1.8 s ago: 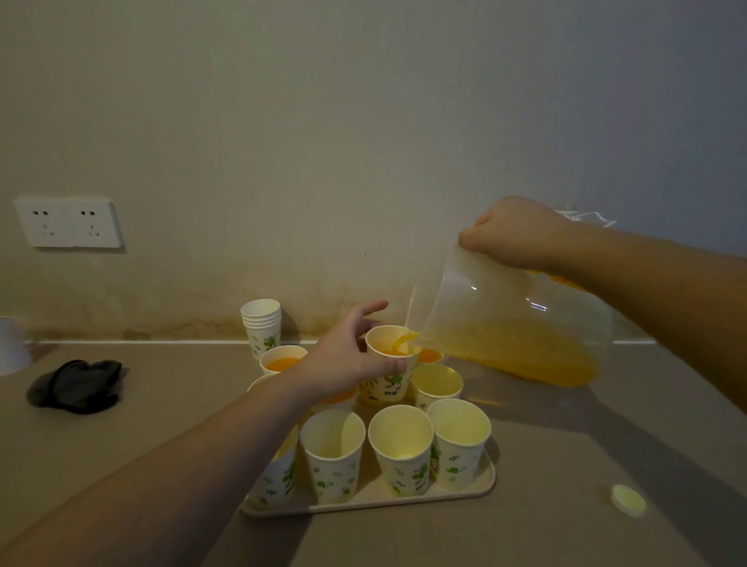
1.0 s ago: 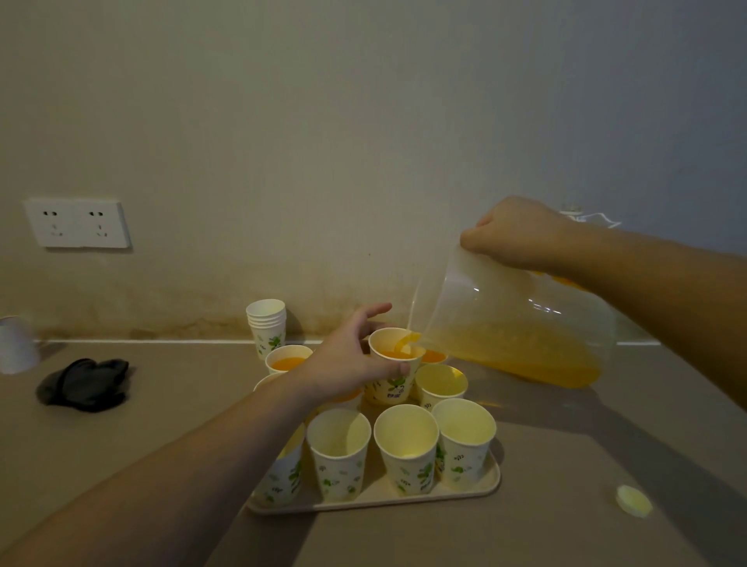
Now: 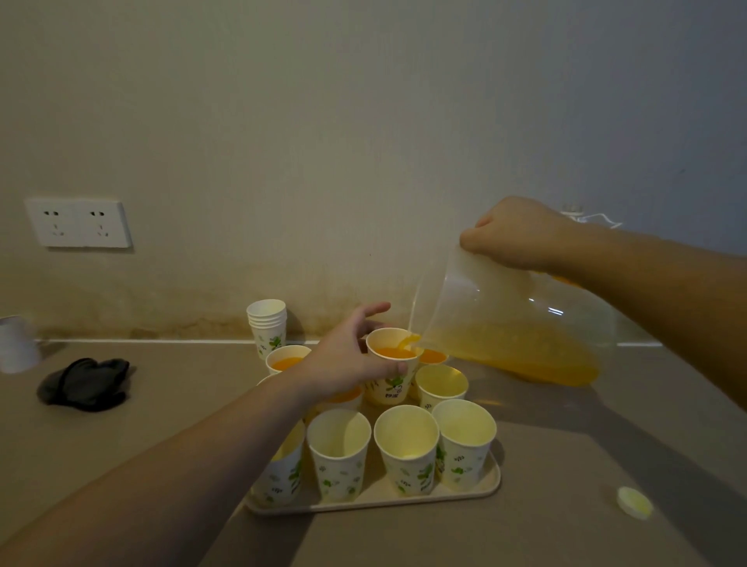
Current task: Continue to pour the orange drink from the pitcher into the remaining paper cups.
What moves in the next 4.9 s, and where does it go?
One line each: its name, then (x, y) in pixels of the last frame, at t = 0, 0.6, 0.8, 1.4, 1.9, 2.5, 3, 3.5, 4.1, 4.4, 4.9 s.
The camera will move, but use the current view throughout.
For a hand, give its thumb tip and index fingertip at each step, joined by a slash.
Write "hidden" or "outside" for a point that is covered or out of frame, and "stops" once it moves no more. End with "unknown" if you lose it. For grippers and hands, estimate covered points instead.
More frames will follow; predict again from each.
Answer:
transparent plastic pitcher: (518, 318) (518, 319) (518, 319) (515, 319) (514, 325) (507, 330) (511, 333) (512, 334) (515, 336) (519, 337) (550, 348)
white paper cup with green print: (391, 366) (392, 368) (392, 367) (390, 368) (389, 370) (390, 380) (390, 388) (392, 396) stops
left hand: (405, 369)/(389, 302) (407, 371)/(391, 304) (408, 372)/(391, 304) (405, 374)/(389, 305) (403, 373)/(387, 303) (401, 384)/(395, 311) (398, 397)/(400, 329) (406, 412)/(412, 351) (402, 409)/(409, 347) (385, 355)/(398, 330) (432, 382)/(433, 367)
right hand: (469, 235)/(488, 256) (469, 236)/(493, 256) (470, 236)/(495, 254) (465, 237)/(487, 258) (468, 242)/(488, 262) (490, 249)/(506, 265) (497, 252)/(512, 270) (498, 254)/(514, 270) (502, 257)/(518, 268) (506, 257)/(519, 269) (541, 263)/(546, 273)

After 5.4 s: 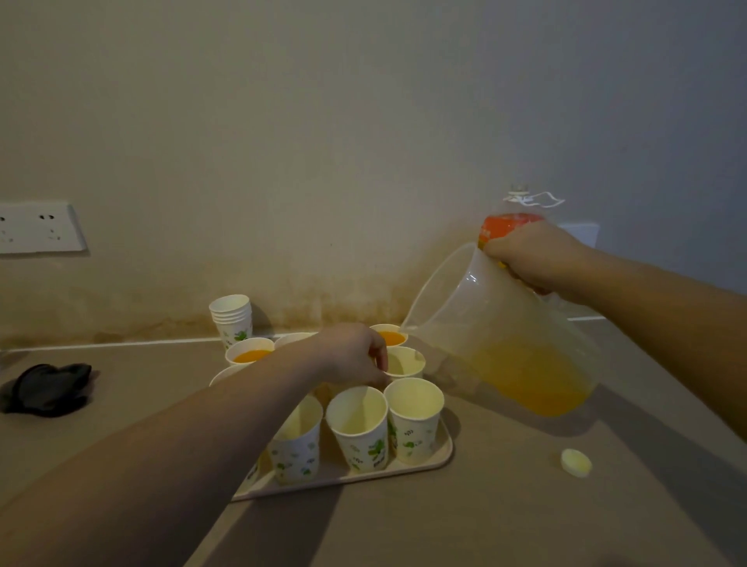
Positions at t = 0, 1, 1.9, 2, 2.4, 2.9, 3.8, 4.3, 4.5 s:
transparent plastic pitcher: (503, 331) (503, 309) (523, 287) stops
white paper cup with green print: (403, 367) (393, 337) (403, 335) stops
left hand: (395, 377)/(384, 369) (403, 335)/(385, 300) (418, 330)/(393, 274) (419, 331)/(392, 272) (419, 336)/(388, 272) stops
right hand: (486, 247)/(504, 258) (491, 221)/(507, 234) (481, 201)/(502, 220) (483, 201)/(503, 219) (475, 203)/(493, 222) stops

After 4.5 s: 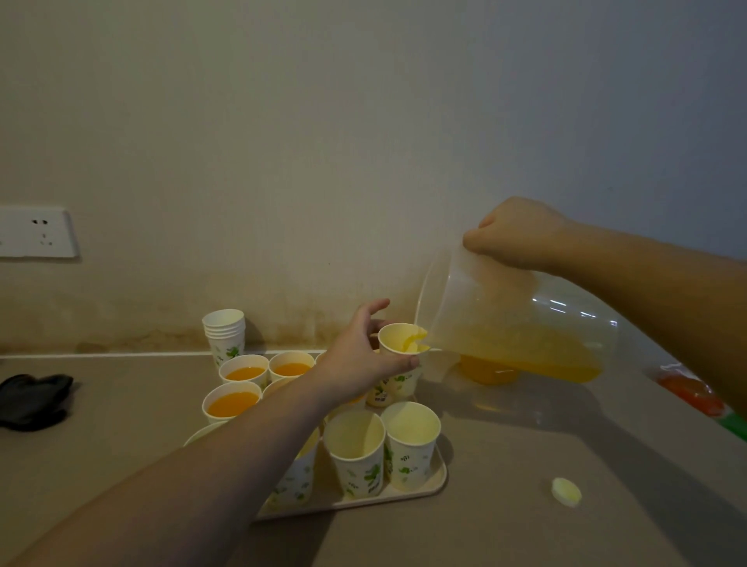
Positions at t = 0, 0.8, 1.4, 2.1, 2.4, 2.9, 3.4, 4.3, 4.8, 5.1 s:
right hand: (472, 235)/(499, 254) (470, 237)/(492, 257) (466, 236)/(492, 257) (469, 240)/(497, 256) (468, 241)/(496, 258) (467, 239)/(494, 257) (465, 238)/(489, 260) stops

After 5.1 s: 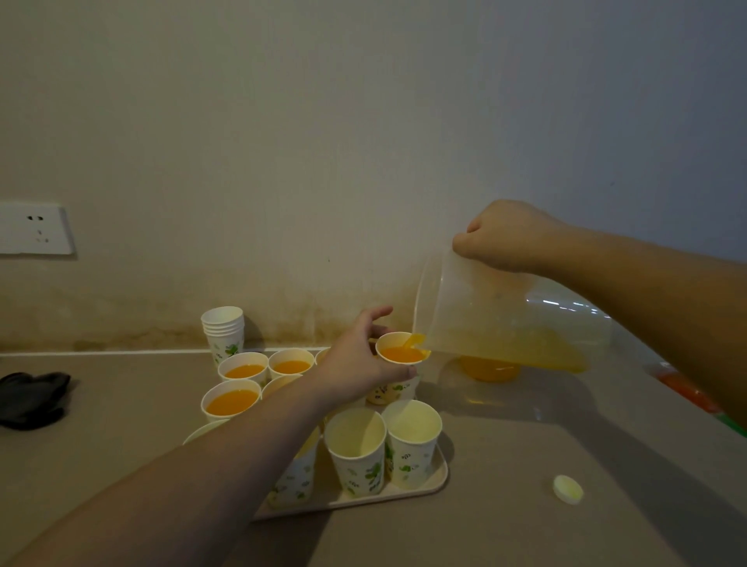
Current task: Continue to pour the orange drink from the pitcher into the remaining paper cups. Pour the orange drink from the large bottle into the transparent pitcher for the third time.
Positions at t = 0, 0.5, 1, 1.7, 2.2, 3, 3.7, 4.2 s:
transparent plastic pitcher: (511, 316) (511, 317) (512, 321) (496, 352) (494, 371) stops
white paper cup with green print: (400, 368) (399, 368) (399, 368) (398, 371) (404, 377) (398, 388) stops
left hand: (418, 373)/(392, 305) (417, 371)/(390, 304) (416, 369)/(391, 304) (410, 373)/(392, 304) (416, 380)/(401, 315) (402, 396)/(397, 331) (407, 409)/(405, 340) (384, 402)/(400, 329)
right hand: (461, 239)/(487, 257) (464, 237)/(491, 257) (466, 242)/(493, 261) (504, 273)/(508, 289) (531, 306)/(534, 322) (536, 310)/(529, 325) (537, 310)/(540, 329) (541, 315)/(544, 332)

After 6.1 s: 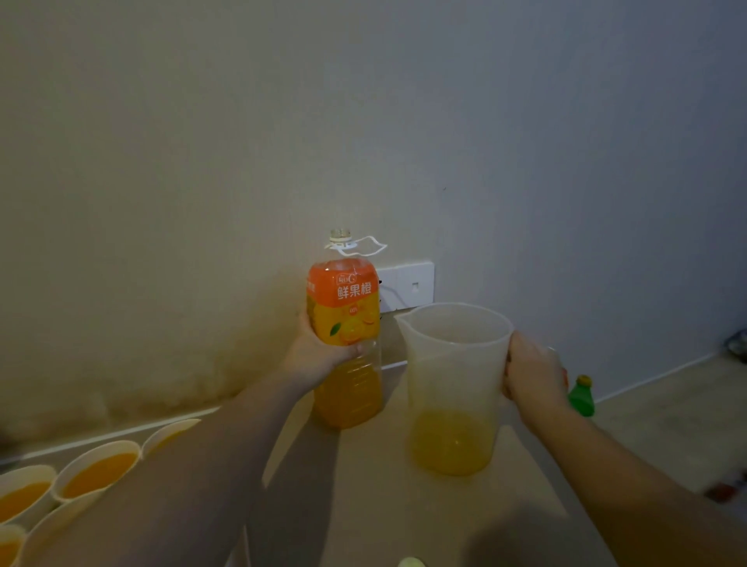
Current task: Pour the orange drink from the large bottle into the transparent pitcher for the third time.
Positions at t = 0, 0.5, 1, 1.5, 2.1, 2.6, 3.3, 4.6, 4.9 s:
transparent plastic pitcher: (455, 388) (454, 388) (457, 387) (462, 387) (474, 398) stops
large orange drink bottle: hidden (346, 337) (352, 310) (338, 302) (321, 309) (319, 299) (326, 289) stops
right hand: (515, 354)/(506, 357) (515, 339)/(506, 364) (520, 341)/(509, 364) (522, 342)/(513, 368) (534, 350)/(538, 376) (534, 352)/(533, 376) (538, 351)/(537, 374) (535, 351)/(530, 377) (536, 351)/(530, 378)

